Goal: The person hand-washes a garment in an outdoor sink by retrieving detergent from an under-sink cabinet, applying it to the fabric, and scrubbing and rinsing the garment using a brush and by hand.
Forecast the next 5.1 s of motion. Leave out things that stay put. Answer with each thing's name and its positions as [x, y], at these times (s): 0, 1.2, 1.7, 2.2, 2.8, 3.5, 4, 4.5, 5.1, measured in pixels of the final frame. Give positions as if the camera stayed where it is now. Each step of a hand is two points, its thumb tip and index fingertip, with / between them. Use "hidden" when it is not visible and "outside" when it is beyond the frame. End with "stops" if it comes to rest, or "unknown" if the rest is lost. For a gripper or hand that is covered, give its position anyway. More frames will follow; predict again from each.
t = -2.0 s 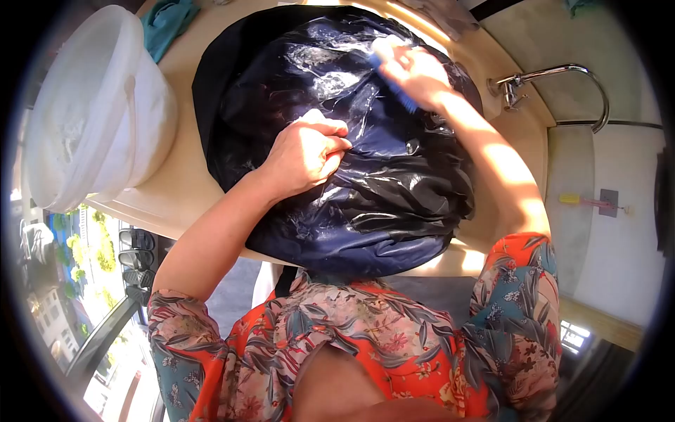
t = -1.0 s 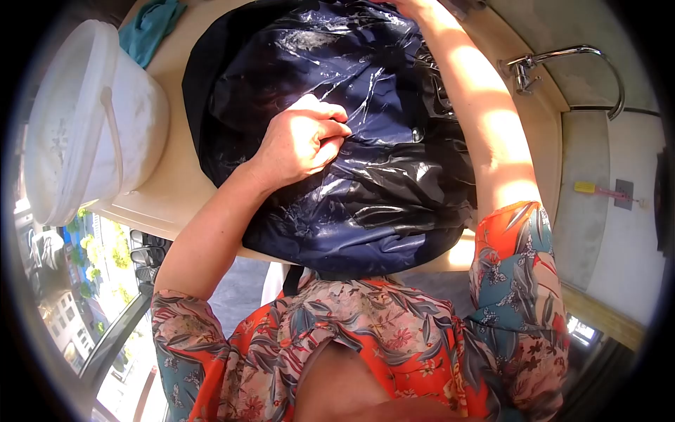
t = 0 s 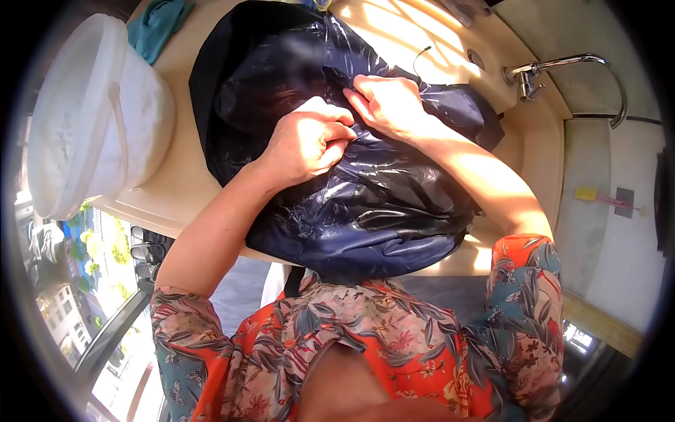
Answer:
dark navy garment: [337, 153] [348, 147] [369, 146] [373, 152] [378, 157] [402, 170] [411, 166] [421, 158] [438, 160]
left hand: [343, 143]/[350, 137] [300, 82]/[287, 45] [355, 41]/[368, 49] [378, 67]/[372, 72] [403, 139]/[396, 95] [431, 148]/[411, 121] [438, 123]/[428, 126] [456, 121]/[447, 103] [437, 187]/[444, 141]
right hand: [347, 84]/[369, 85] [404, 56]/[409, 53] [345, 32]/[351, 44] [386, 24]/[387, 35] [410, 107]/[410, 68] [449, 163]/[451, 157] [469, 151]/[465, 144] [468, 174]/[470, 165] [479, 143]/[492, 126]

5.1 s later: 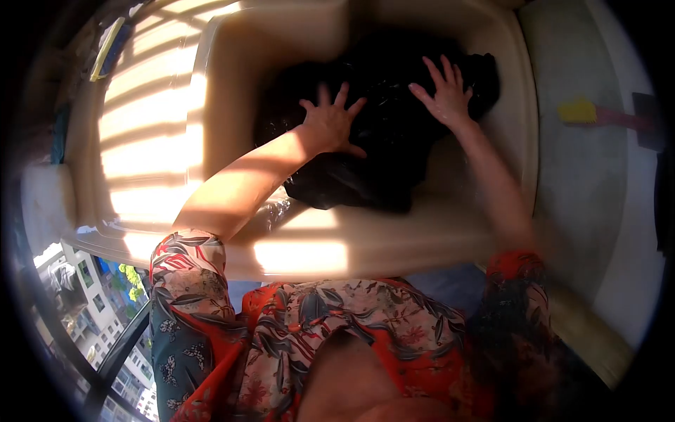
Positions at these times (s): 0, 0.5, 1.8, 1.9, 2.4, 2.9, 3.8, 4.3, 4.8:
dark navy garment: [374, 121] [367, 130] [339, 126] [339, 126] [339, 126] [339, 126] [356, 122] [366, 112] [375, 114]
white scrub brush with blue bristles: [110, 47] [110, 47] [110, 47] [94, 57] [107, 51] [245, 86] [424, 104] [302, 102] [331, 110]
left hand: [360, 156]/[360, 98] [354, 137]/[359, 99] [110, 63]/[88, 55] [114, 64]/[102, 57] [129, 50]/[117, 63] [243, 125]/[221, 111] [309, 115]/[294, 102] [295, 108]/[301, 106] [320, 118]/[304, 110]
right hand: [412, 87]/[430, 60] [407, 90]/[409, 77] [413, 128]/[412, 124] [422, 140]/[420, 136] [410, 119]/[406, 116] [344, 89]/[337, 79] [417, 98]/[420, 95] [298, 114]/[296, 80] [355, 109]/[353, 79]

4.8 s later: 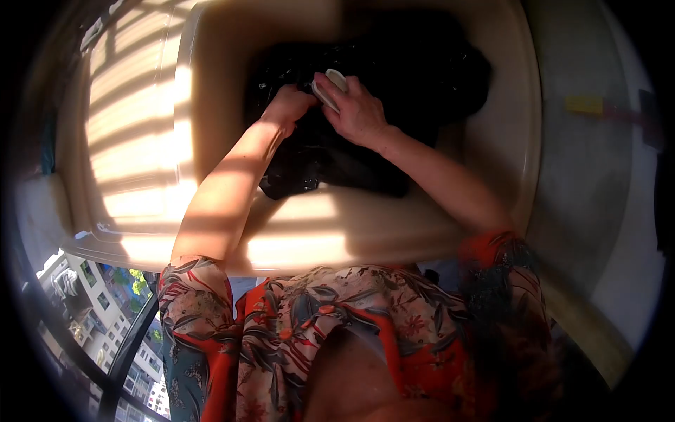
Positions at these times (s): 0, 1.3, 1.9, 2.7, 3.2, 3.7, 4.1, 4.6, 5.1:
dark navy garment: [380, 95] [386, 118] [386, 118] [368, 105] [364, 108] [366, 110] [364, 110] [363, 110] [361, 101]
white scrub brush with blue bristles: [332, 91] [453, 116] [452, 112] [492, 40] [422, 87] [420, 87] [420, 88] [351, 82] [379, 80]
left hand: [321, 100]/[302, 91] [360, 135]/[336, 128] [354, 142]/[337, 139] [328, 81]/[331, 63] [321, 96]/[303, 87] [324, 110]/[313, 95] [318, 110]/[310, 92] [311, 77]/[317, 83] [313, 75]/[321, 84]
right hand: [358, 89]/[356, 58] [443, 107]/[459, 82] [442, 102]/[454, 73] [479, 29]/[480, 5] [419, 89]/[430, 64] [415, 89]/[427, 65] [415, 92]/[427, 65] [342, 99]/[340, 71] [369, 94]/[365, 71]

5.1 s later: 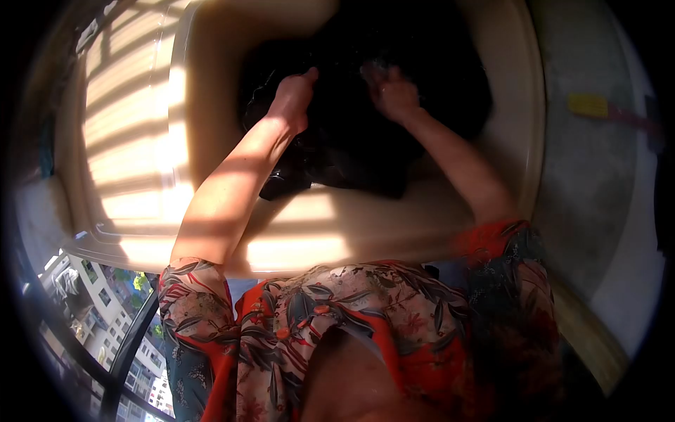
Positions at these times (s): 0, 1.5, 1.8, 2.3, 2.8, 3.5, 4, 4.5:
dark navy garment: [359, 100] [361, 121] [365, 116] [368, 118] [367, 123] [373, 119] [354, 96] [356, 105]
white scrub brush with blue bristles: [378, 78] [408, 101] [446, 102] [453, 118] [467, 121] [492, 101] [465, 47] [414, 89]
left hand: [310, 73]/[318, 82] [324, 112]/[321, 108] [324, 98]/[307, 87] [320, 102]/[308, 85] [312, 114]/[308, 98] [320, 82]/[307, 70] [288, 78]/[279, 76] [309, 96]/[299, 89]
right hand: [367, 93]/[363, 69] [402, 80]/[411, 62] [434, 99]/[437, 84] [445, 110]/[455, 90] [461, 103]/[460, 111] [501, 84]/[494, 80] [465, 31]/[477, 16] [411, 96]/[419, 74]

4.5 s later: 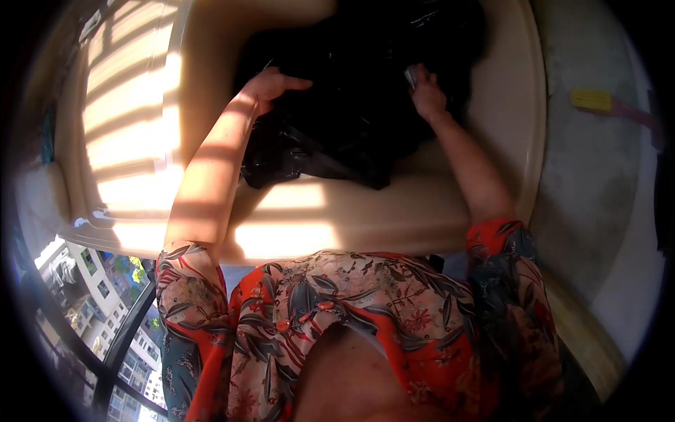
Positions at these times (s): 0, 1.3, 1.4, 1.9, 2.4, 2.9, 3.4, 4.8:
dark navy garment: [353, 93] [346, 98] [360, 93] [352, 108] [344, 106] [336, 102] [339, 99] [348, 102]
white scrub brush with blue bristles: [415, 80] [371, 77] [313, 92] [429, 84] [378, 74] [374, 70] [405, 61] [460, 100]
left hand: [307, 83]/[297, 77] [298, 75]/[299, 87] [296, 77]/[296, 83] [350, 76]/[342, 53] [312, 67]/[317, 73] [288, 76]/[285, 78] [290, 74]/[291, 78] [291, 53]/[298, 57]
right hand: [412, 87]/[420, 65] [361, 65]/[368, 40] [319, 95]/[320, 62] [423, 66]/[430, 62] [371, 83]/[368, 56] [369, 83]/[365, 55] [402, 70]/[401, 47] [450, 94]/[454, 75]

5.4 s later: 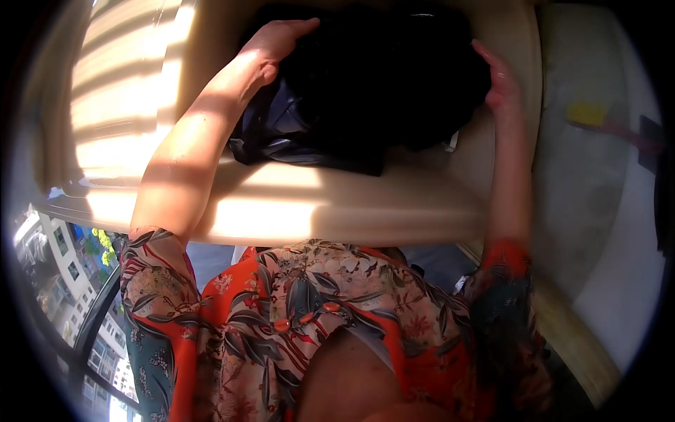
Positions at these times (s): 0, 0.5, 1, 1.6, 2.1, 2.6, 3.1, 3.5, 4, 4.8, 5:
dark navy garment: [364, 90] [384, 83] [333, 111] [303, 97] [346, 99] [342, 115] [334, 93] [355, 120] outside [267, 57] [254, 76]
left hand: [314, 22]/[321, 32] [327, 4]/[338, 23] [303, 56]/[330, 80] [238, 13]/[287, 38] outside/[336, 25] [278, 56]/[338, 80] [298, 61]/[295, 53] [316, 151]/[313, 113] unknown
right hand: [479, 47]/[465, 41] [551, 38]/[529, 25] unknown

